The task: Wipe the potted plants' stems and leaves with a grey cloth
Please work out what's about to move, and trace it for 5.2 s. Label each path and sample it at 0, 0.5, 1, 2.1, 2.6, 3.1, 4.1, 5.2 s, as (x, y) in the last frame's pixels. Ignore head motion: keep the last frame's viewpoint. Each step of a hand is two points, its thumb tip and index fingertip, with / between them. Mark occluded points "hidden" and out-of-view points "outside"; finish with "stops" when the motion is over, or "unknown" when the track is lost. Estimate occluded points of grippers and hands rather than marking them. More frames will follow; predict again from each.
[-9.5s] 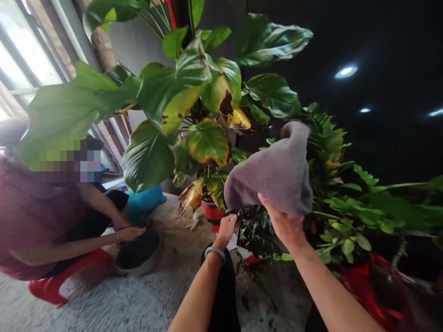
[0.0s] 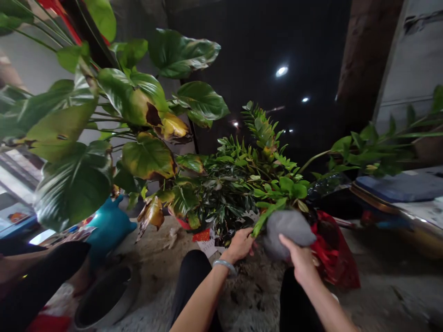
grey cloth: (287, 232) (292, 200) (293, 187) (224, 193) (207, 175) (204, 167) (205, 222) (188, 193)
left hand: (254, 235)/(256, 242) (251, 240)/(256, 248) (213, 233)/(213, 226) (196, 232)/(195, 227) (202, 230)/(200, 218) (206, 231)/(206, 217) (201, 227)/(201, 227) (201, 229)/(203, 220)
right hand: (281, 233)/(287, 230) (280, 215)/(291, 207) (267, 200)/(284, 193) (217, 215)/(224, 209) (202, 200)/(204, 200) (196, 189)/(202, 189) (208, 239)/(210, 223) (191, 208)/(188, 202)

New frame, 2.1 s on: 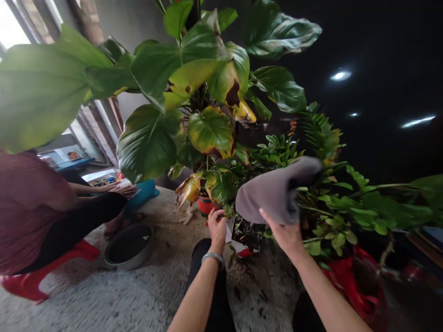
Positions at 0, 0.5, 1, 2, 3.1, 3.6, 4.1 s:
grey cloth: (276, 192) (263, 169) (267, 160) (237, 213) (242, 181) (241, 193) (247, 209)
left hand: (225, 219)/(224, 214) (228, 219)/(227, 207) (235, 221)/(236, 208) (233, 217)/(232, 216) (231, 218)/(232, 209) (232, 216)/(233, 213) (234, 217)/(232, 217)
right hand: (264, 213)/(270, 209) (251, 192)/(251, 193) (252, 179)/(256, 181) (238, 231)/(241, 216) (244, 197)/(240, 190) (245, 208)/(240, 202) (254, 220)/(248, 214)

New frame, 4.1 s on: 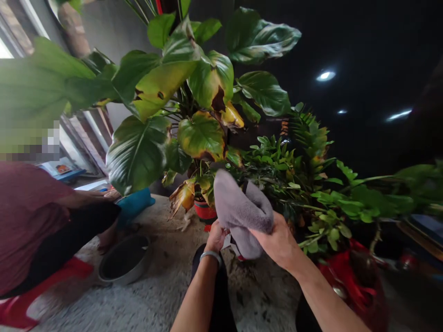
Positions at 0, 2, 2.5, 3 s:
grey cloth: (241, 211) hidden hidden (406, 325)
left hand: (230, 220)/(229, 220) (302, 236)/(305, 233) (383, 252)/(390, 214) (290, 242)/(300, 245)

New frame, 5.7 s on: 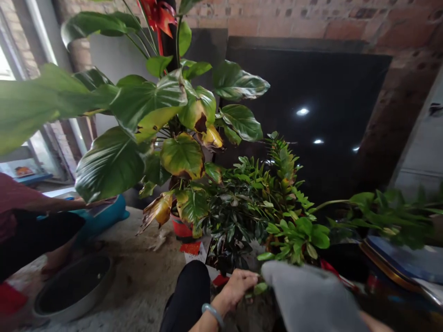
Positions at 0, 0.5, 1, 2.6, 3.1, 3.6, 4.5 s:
grey cloth: hidden hidden (262, 311) (225, 276) (226, 269) (228, 272) (265, 267)
left hand: (262, 278)/(261, 287) (259, 278)/(254, 287) (243, 264)/(240, 268) unknown

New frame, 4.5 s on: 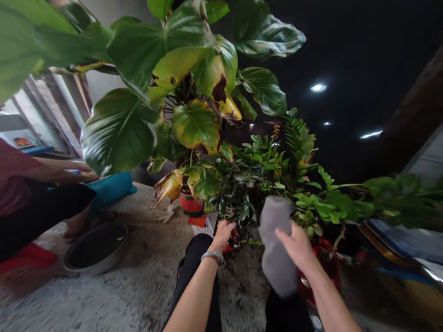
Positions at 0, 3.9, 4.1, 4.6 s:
grey cloth: (278, 243) (300, 263) hidden hidden
left hand: (240, 223)/(238, 227) (246, 229)/(243, 228) (257, 239)/(256, 237) (345, 242)/(339, 198)
right hand: (280, 230)/(277, 225) (306, 252)/(300, 238) unknown

